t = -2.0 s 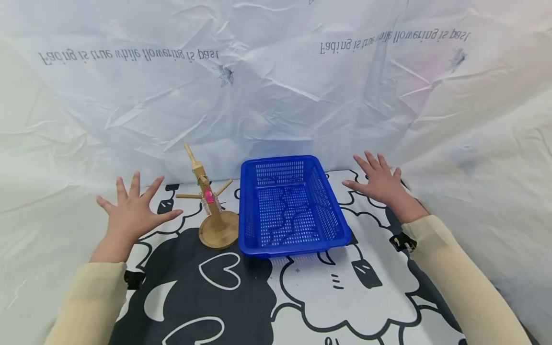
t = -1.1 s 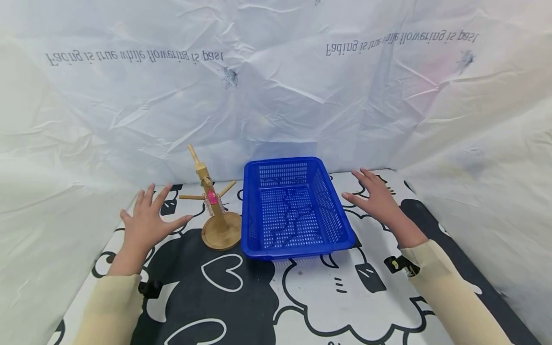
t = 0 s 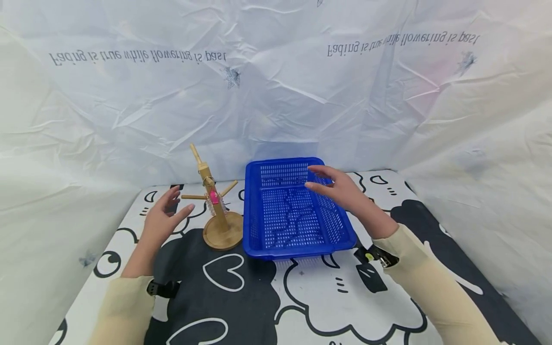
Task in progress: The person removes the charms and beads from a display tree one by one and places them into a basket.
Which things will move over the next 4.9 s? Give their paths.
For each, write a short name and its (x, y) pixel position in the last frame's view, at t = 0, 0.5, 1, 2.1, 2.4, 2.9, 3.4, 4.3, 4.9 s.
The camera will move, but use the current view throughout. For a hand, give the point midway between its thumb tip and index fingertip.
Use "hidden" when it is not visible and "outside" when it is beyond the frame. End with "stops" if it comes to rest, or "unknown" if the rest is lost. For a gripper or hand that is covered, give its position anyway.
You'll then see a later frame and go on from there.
left hand: (184, 196) (186, 195) (187, 192) (194, 193) stops
right hand: (311, 176) (277, 176) (252, 174) (223, 176) (217, 177) (212, 178) stops

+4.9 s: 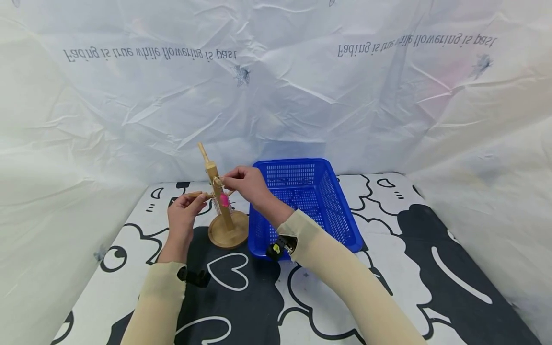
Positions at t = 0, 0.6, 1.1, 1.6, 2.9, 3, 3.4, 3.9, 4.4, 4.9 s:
pink charm keyring: (224, 198) (226, 201) (226, 203) (230, 205) (269, 200) (272, 201) (281, 205) (289, 211) (292, 220) (294, 225)
right hand: (221, 180) (222, 183) (223, 184) (227, 185) (270, 186) (273, 188) (281, 192) (292, 201) (298, 207) (300, 211)

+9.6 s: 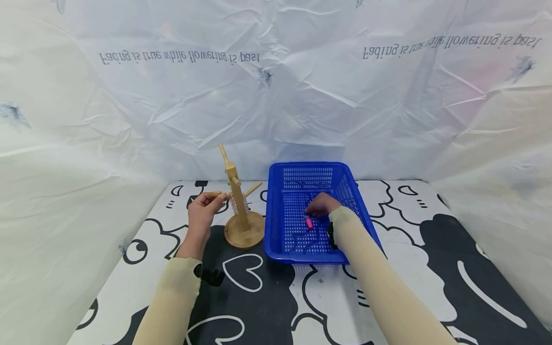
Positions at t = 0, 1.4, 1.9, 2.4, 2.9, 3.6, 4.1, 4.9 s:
left hand: (223, 195) (223, 195) (223, 194) (223, 195) (223, 189) (232, 183) (236, 182) (213, 176)
right hand: (309, 213) (274, 181) (260, 182) (258, 183) (260, 192) (244, 213) (235, 215) (235, 215)

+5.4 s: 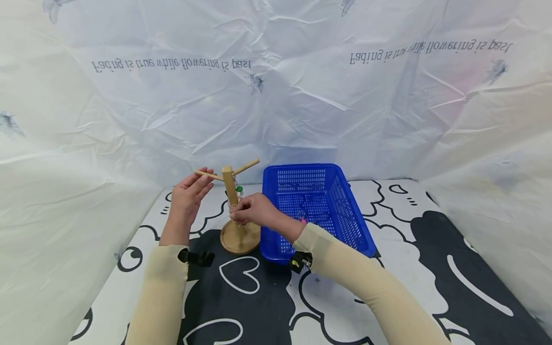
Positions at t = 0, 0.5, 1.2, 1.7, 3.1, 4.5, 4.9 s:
right hand: (230, 217) (231, 217) (231, 214) (239, 198) (239, 208) stops

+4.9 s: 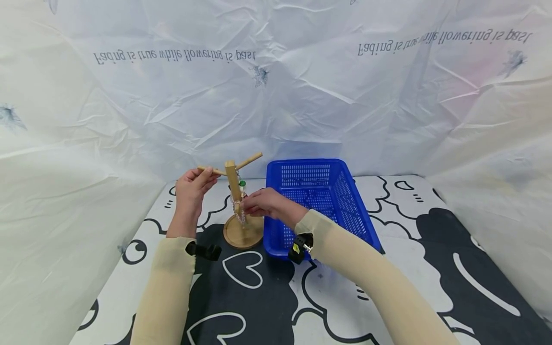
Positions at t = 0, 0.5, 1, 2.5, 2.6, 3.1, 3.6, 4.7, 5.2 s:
pale translucent bead bracelet: (241, 213) (240, 215) (240, 216) (241, 214) (242, 208) (266, 193) (285, 191) (311, 189) (312, 199)
right hand: (241, 205) (239, 206) (238, 208) (239, 202) (242, 198) (266, 182) (285, 181) (315, 180) (311, 191)

